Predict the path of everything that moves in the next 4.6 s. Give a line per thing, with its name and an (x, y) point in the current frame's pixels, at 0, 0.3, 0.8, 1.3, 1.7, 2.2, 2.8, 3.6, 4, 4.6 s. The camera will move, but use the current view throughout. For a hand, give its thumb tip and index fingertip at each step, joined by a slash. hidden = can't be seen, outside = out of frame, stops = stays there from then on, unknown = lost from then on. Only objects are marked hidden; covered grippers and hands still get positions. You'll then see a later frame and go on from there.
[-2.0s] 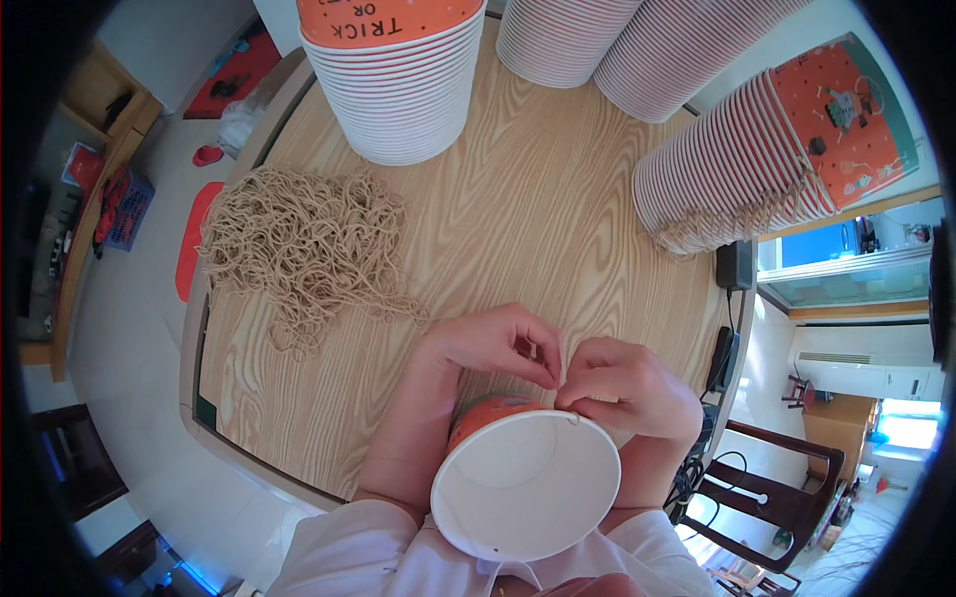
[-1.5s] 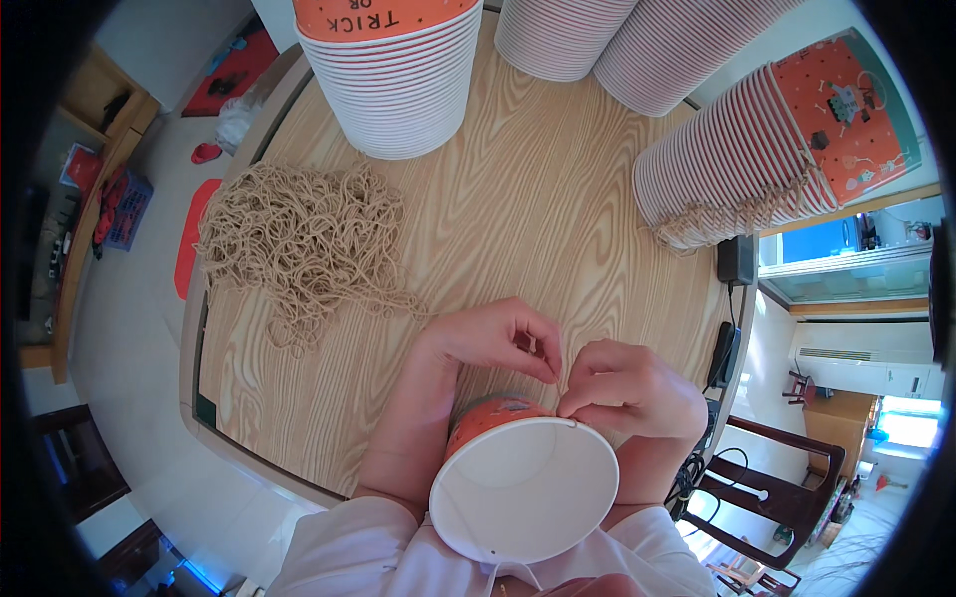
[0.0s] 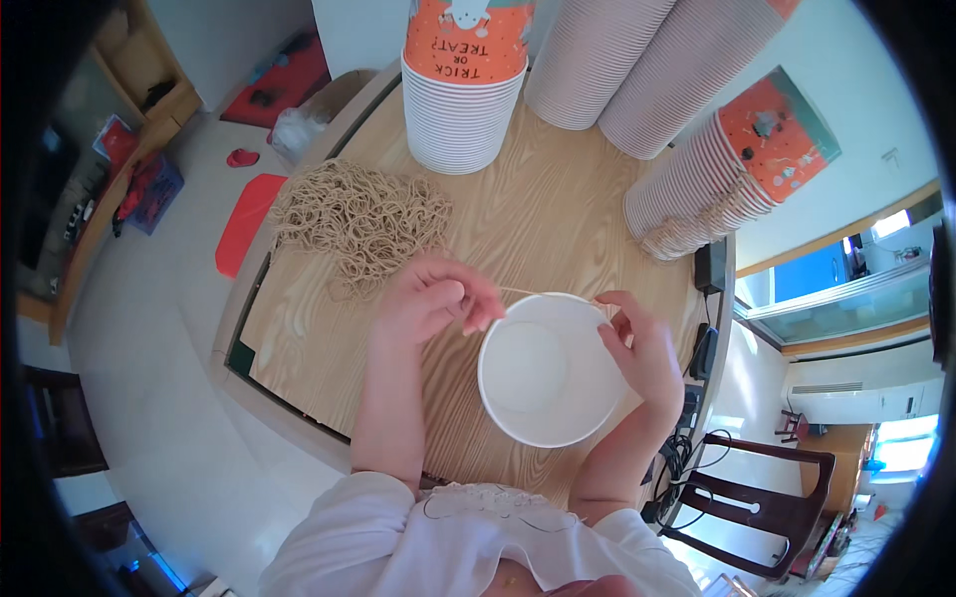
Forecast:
orange Halloween paper bucket with white inside: (550, 369) (501, 452) (499, 379) (467, 435) stops
piece of jute twine: (520, 291) (480, 386) (421, 456) (451, 461) (405, 432) (488, 435) (466, 441) (469, 425) (454, 435) (449, 447)
left hand: (463, 296)/(488, 286) (463, 382)/(497, 358) (421, 425)/(422, 427) (483, 424)/(479, 416) (413, 413)/(397, 406) (495, 398)/(499, 369) (518, 397)/(519, 380) (503, 376)/(499, 368) (502, 380)/(510, 371) (504, 391)/(497, 384)
right hand: (601, 329)/(600, 307) (604, 400)/(609, 384) (533, 329)/(530, 308) (496, 442)/(489, 417) (524, 434)/(525, 423) (526, 396)/(530, 383) (539, 403)/(542, 393) (514, 452)/(510, 433) (429, 550)/(422, 502) (405, 520)/(402, 520)

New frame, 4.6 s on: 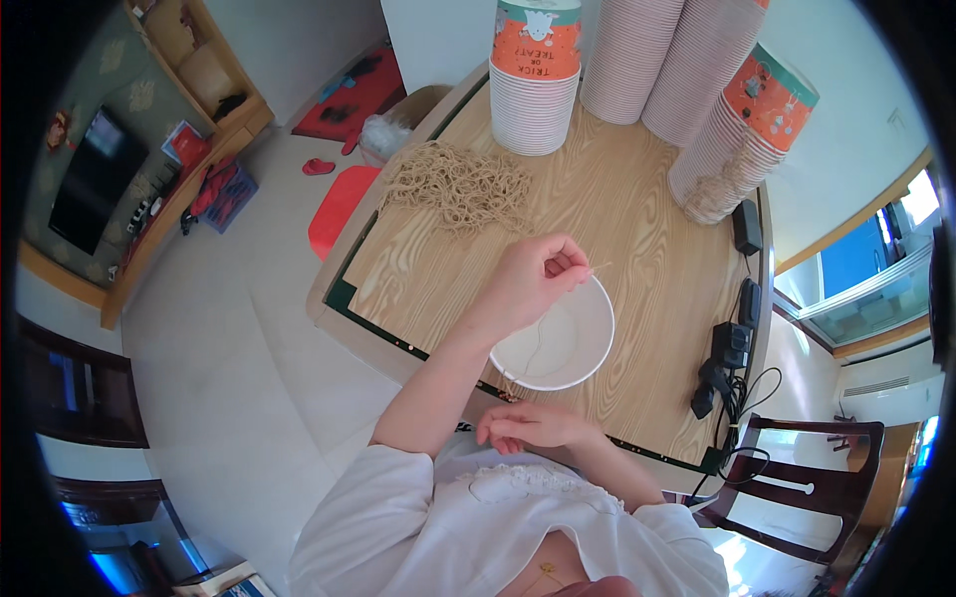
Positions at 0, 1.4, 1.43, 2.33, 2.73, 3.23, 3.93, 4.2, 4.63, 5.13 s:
piece of jute twine: (539, 331) (525, 348) (527, 349) (543, 349) (543, 348) (530, 343) stops
left hand: (584, 276)/(578, 273) (563, 295)/(553, 290) (561, 295)/(552, 290) (595, 306)/(587, 304) (593, 303)/(591, 295) (575, 289)/(568, 287) (571, 276)/(563, 275) (570, 276)/(562, 274) (574, 275)/(566, 272) (572, 275)/(567, 267)
right hand: (488, 423)/(481, 437) (539, 397)/(537, 400) (549, 392)/(546, 395) (602, 307)/(605, 301) (604, 300)/(603, 300) (624, 270)/(611, 284) (600, 277)/(595, 278) (595, 278)/(588, 277) (591, 271)/(582, 261) (586, 270)/(578, 271)

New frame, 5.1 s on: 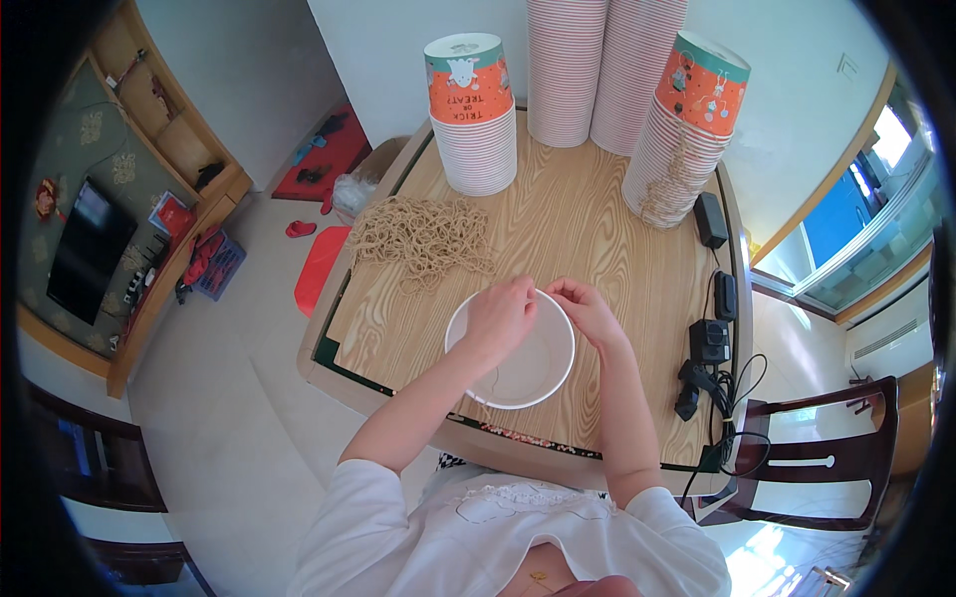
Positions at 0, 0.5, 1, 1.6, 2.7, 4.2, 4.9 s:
orange Halloween paper bucket with white inside: (515, 351) (548, 348) (543, 338) (544, 325) (550, 322) (552, 317) (549, 311)
piece of jute twine: (497, 372) (544, 380) (534, 352) (538, 350) (554, 341) (561, 336) (560, 331)
left hand: (533, 303)/(526, 296) (541, 298)/(533, 292) (556, 295)/(559, 283) (560, 305)/(564, 298) (569, 310)/(582, 299) (576, 300)/(585, 293) (571, 291)/(577, 283)
right hand: (548, 296)/(541, 298) (565, 281)/(564, 284) (584, 285)/(583, 282) (583, 291)/(580, 285) (583, 283)/(584, 276) (587, 277)/(589, 270) (589, 273)/(591, 265)

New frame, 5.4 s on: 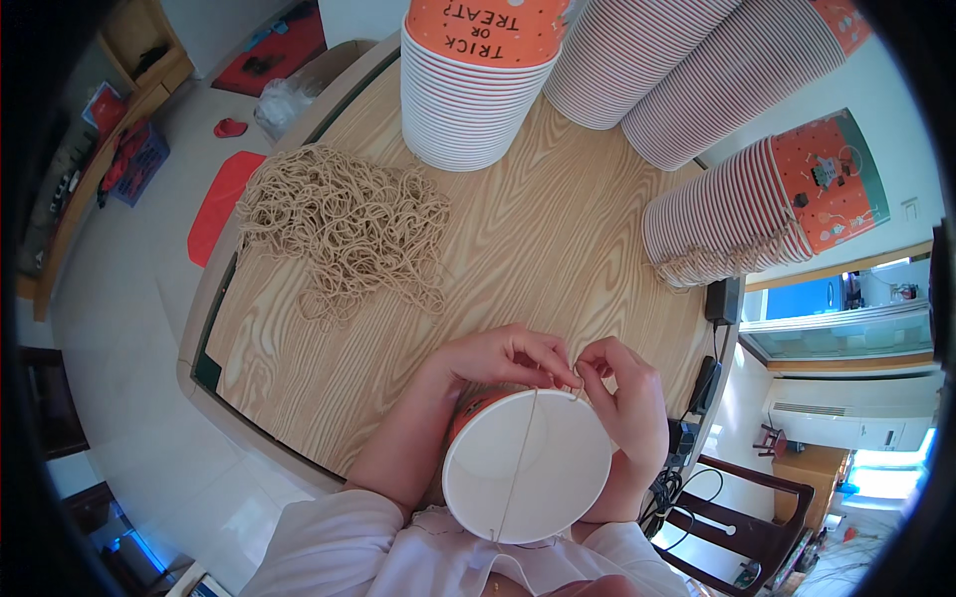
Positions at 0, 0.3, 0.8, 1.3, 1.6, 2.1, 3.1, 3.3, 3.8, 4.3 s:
orange Halloween paper bucket with white inside: (526, 461) (528, 468) (533, 478) (550, 464) stops
left hand: (549, 391)/(576, 388) (551, 400)/(572, 395) (560, 407)/(572, 407) (573, 391)/(572, 385) (583, 381)/(579, 375) (584, 374)/(586, 371) (577, 365)/(567, 358) (578, 368)/(572, 362) (582, 377)/(580, 366) (586, 378)/(579, 368)
right hand: (582, 369)/(589, 362) (579, 377)/(585, 370) (577, 386)/(583, 375) (593, 381)/(597, 372) (597, 384)/(604, 372) (595, 389)/(599, 376) (591, 377)/(599, 366) (598, 373)/(606, 365) (601, 365)/(607, 357) (584, 369)/(599, 374)

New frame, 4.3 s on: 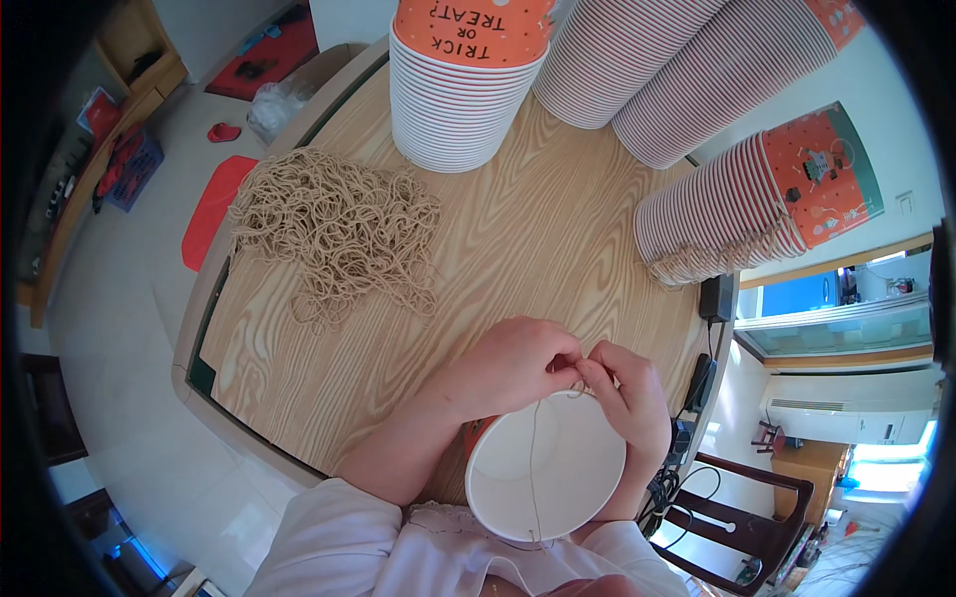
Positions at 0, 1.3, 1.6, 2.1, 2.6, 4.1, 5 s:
left hand: (578, 377)/(571, 368) (572, 376)/(562, 371) (570, 376)/(563, 370) (570, 375)/(561, 371) (568, 375)/(562, 368) (567, 385)/(570, 374) (553, 368)/(549, 361)
right hand: (576, 368)/(591, 373) (584, 373)/(592, 365) (585, 370)/(593, 367) (589, 373)/(594, 370) (593, 369)/(596, 369) (569, 390)/(585, 361) (585, 401)/(571, 395)

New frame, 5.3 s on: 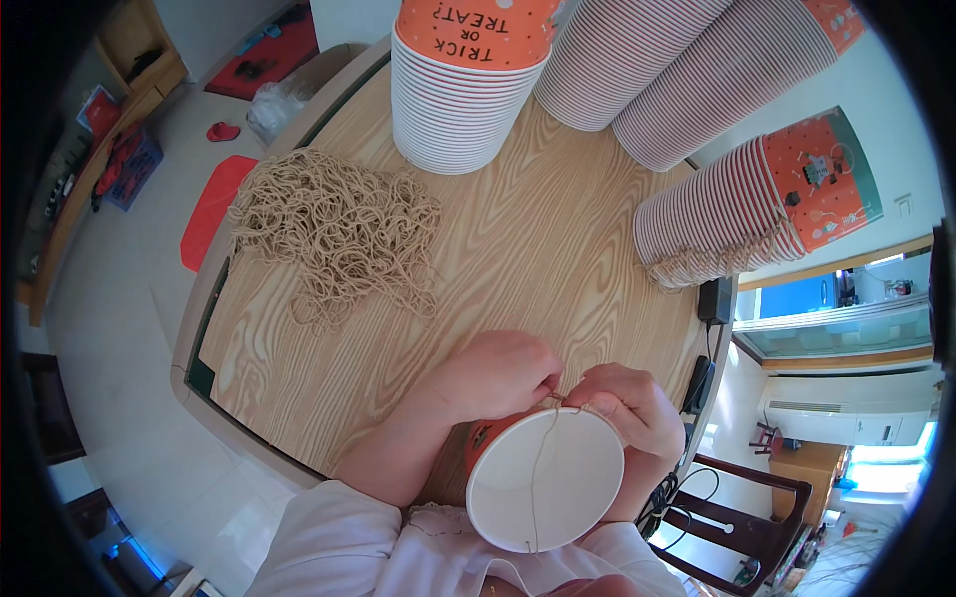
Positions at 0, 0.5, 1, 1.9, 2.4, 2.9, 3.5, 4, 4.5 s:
left hand: (542, 390)/(539, 386) (553, 386)/(550, 377) (566, 399)/(562, 389) (558, 396)/(555, 388) (560, 404)/(563, 393) (559, 403)/(555, 394) (559, 390)/(557, 382) (555, 390)/(553, 382) (560, 398)/(559, 387)

